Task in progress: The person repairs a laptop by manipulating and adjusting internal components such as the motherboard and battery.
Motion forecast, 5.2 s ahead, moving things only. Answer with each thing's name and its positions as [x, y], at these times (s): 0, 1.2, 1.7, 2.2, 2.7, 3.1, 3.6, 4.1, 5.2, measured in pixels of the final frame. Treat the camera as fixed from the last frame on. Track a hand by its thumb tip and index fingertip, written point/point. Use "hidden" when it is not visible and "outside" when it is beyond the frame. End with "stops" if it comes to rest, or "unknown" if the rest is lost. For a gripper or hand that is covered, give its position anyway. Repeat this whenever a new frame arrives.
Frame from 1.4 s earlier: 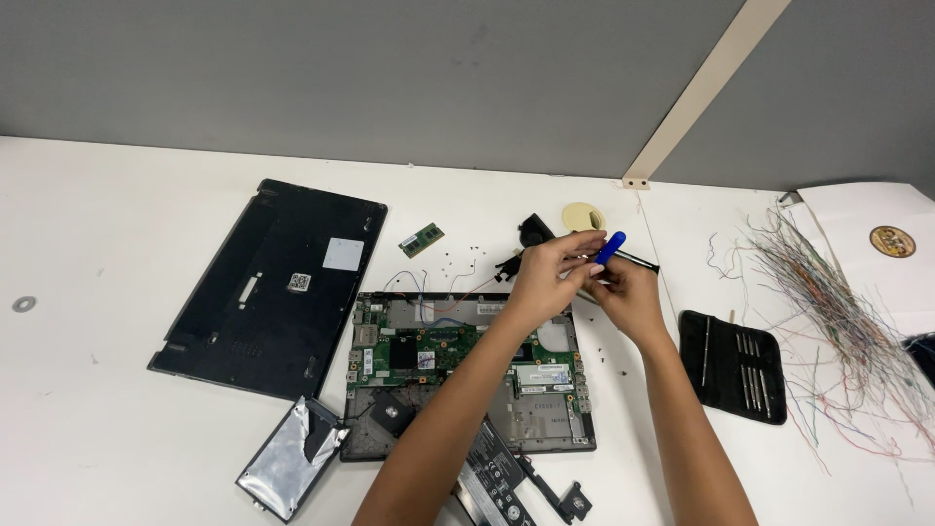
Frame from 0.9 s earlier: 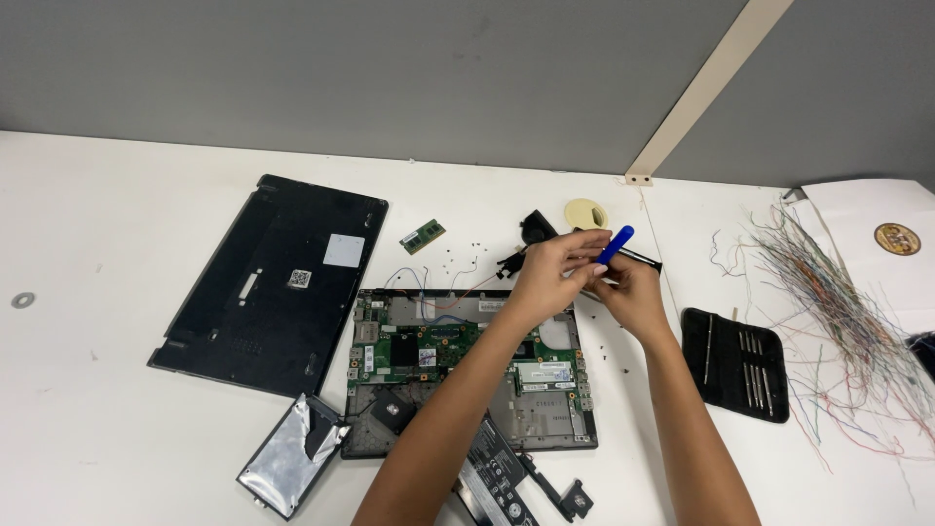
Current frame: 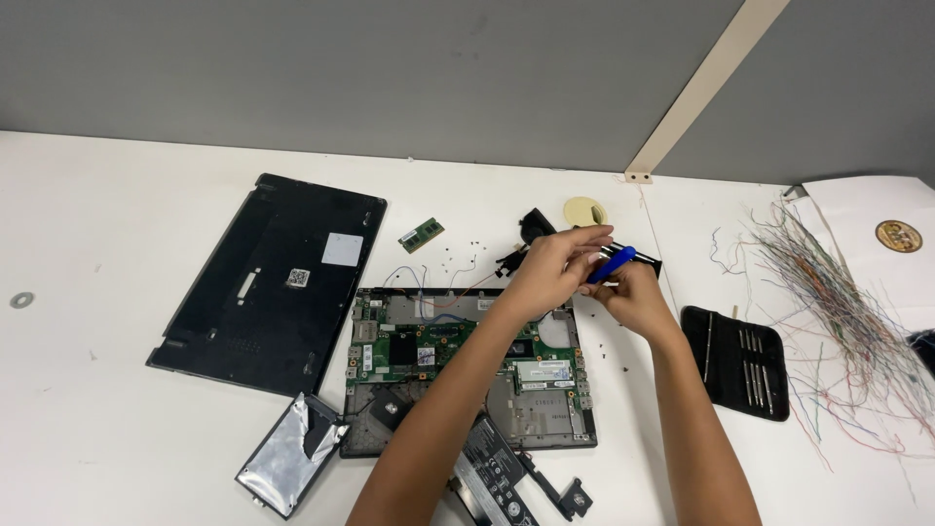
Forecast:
blue-handled screwdriver: [608, 267] [625, 250] [628, 249] [625, 249] [612, 252] [599, 252] [607, 247] stops
left hand: [590, 253]/[609, 226] [612, 263]/[621, 236] [610, 262]/[625, 238] [608, 263]/[624, 239] [610, 262]/[616, 236] [617, 264]/[602, 239] [608, 258]/[608, 226] [611, 258]/[614, 224] [610, 261]/[616, 226]
right hand: [589, 288]/[585, 280] [600, 271]/[601, 253] [604, 269]/[606, 252] [601, 271]/[604, 253] [598, 281]/[595, 272] [591, 277]/[593, 265] [592, 278]/[595, 260] [594, 275]/[598, 253] [593, 279]/[593, 251]

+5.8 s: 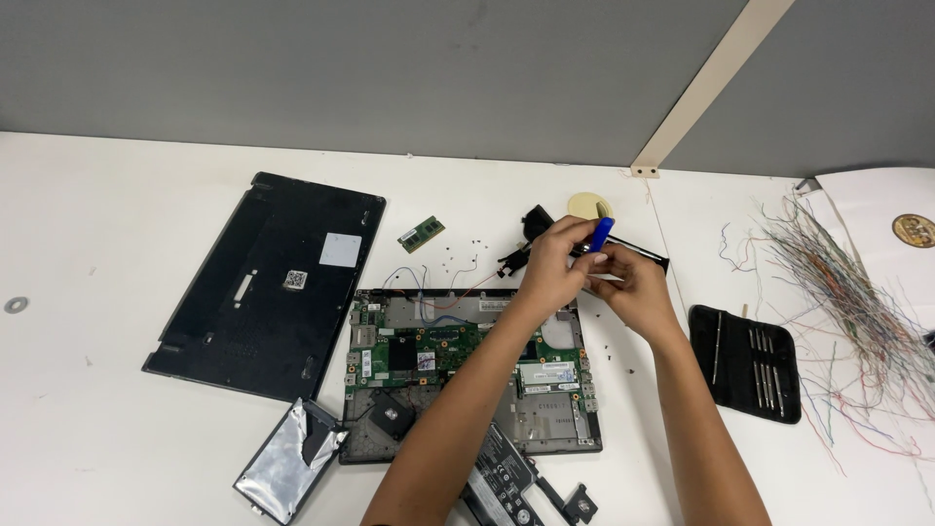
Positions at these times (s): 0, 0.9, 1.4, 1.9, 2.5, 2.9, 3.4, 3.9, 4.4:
blue-handled screwdriver: [599, 240] [584, 228] [584, 226] [584, 226] [603, 240] [609, 240] stops
left hand: [601, 255]/[602, 223] [595, 240]/[591, 210] [591, 239]/[590, 209] [592, 239]/[588, 210] [605, 254]/[603, 221] [605, 254]/[609, 220] [605, 256]/[617, 223] [603, 255]/[614, 227] [612, 263]/[606, 238]
right hand: [592, 281]/[589, 259] [584, 294]/[578, 288] [589, 293]/[578, 290] [586, 293]/[580, 288] [597, 286]/[592, 275] [595, 282]/[591, 273] [599, 282]/[592, 272] [596, 286]/[593, 281] [629, 269]/[627, 233]

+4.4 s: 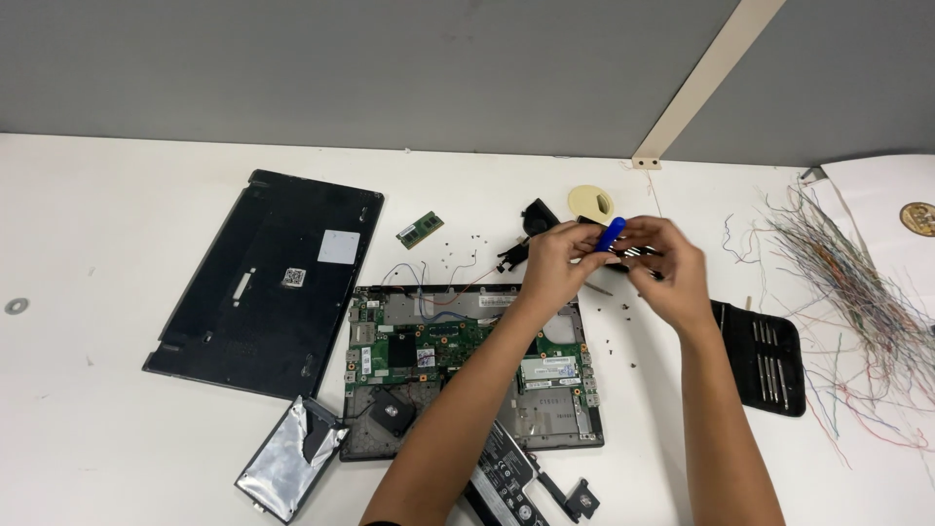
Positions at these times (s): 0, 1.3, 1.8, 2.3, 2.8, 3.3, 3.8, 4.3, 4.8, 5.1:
blue-handled screwdriver: [609, 238] [613, 249] stops
left hand: [612, 256]/[606, 231] [603, 270]/[613, 250] [599, 276]/[607, 264] [597, 275]/[604, 264] [596, 280]/[602, 263] [593, 275]/[608, 264] [599, 273]/[607, 257] [599, 273]/[601, 260] stops
right hand: [629, 262]/[627, 225] [631, 238]/[621, 211] [626, 241]/[619, 213] [617, 240]/[620, 215] [610, 237]/[626, 227] [628, 241]/[618, 212] [610, 240]/[624, 205] stops

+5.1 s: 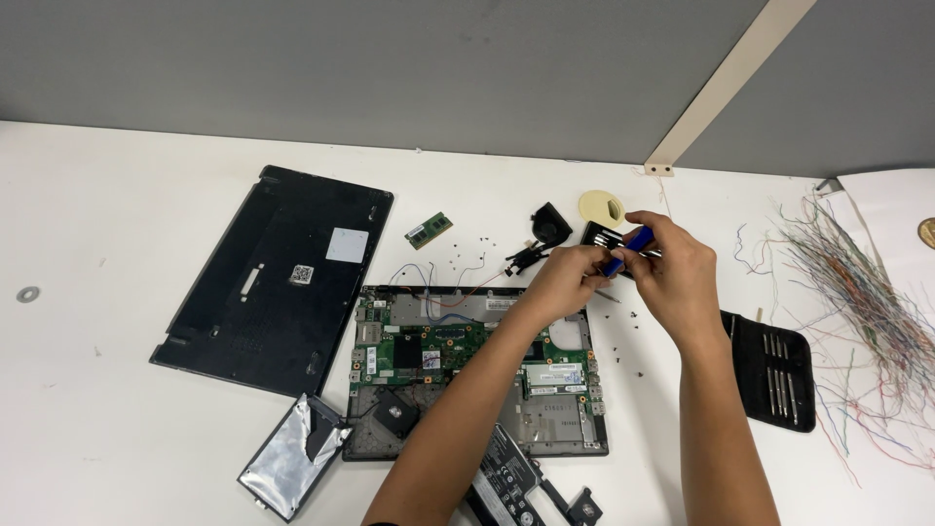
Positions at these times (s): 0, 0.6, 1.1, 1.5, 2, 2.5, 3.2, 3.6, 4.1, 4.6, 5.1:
left hand: [608, 280]/[606, 272] [605, 279]/[607, 270] [601, 279]/[616, 266] [603, 280]/[614, 272] [608, 276]/[613, 264] [613, 279]/[624, 263] [606, 283]/[620, 267] [607, 283]/[613, 267] [601, 286]/[611, 272] stops
right hand: [621, 247]/[631, 216] [616, 247]/[627, 221] [616, 244]/[645, 225] [617, 246]/[634, 224] [630, 233]/[623, 216] [647, 249]/[632, 223] [652, 241]/[646, 224] [646, 235]/[649, 226] [645, 236]/[654, 229] [635, 240]/[647, 226] [634, 243]/[652, 225]

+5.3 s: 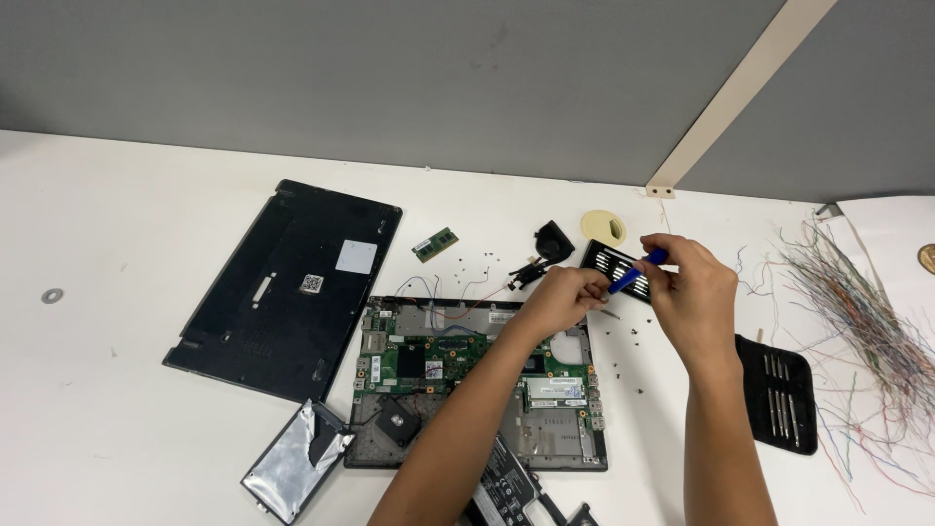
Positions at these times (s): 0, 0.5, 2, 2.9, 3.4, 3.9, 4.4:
right hand: [641, 259]/[647, 239] [642, 259]/[642, 237] [622, 269]/[635, 253] [628, 265]/[642, 251] [621, 265]/[636, 245] [606, 281]/[622, 262] [604, 290]/[614, 280]

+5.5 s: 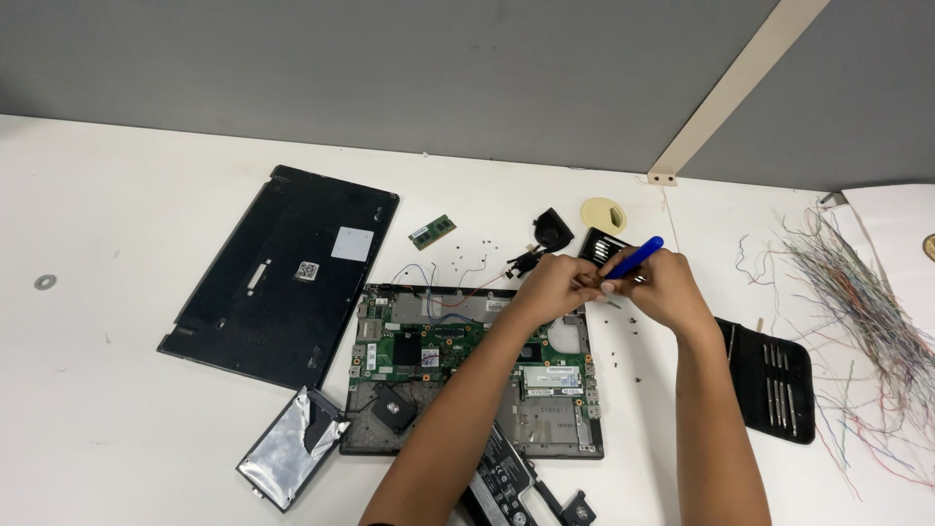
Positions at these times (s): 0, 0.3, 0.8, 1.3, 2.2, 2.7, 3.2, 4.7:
left hand: [600, 297]/[597, 285] [598, 290]/[595, 279] [584, 288]/[593, 285] [596, 292]/[603, 290] [606, 294]/[608, 288] [606, 290]/[612, 282] [606, 284]/[615, 276] [616, 283]/[613, 267]
right hand: [608, 286]/[609, 275] [596, 280]/[612, 274] [593, 280]/[610, 272] [601, 266]/[623, 260] [616, 256]/[613, 247] [611, 259]/[611, 250] [629, 236]/[633, 219] [628, 242]/[645, 234]

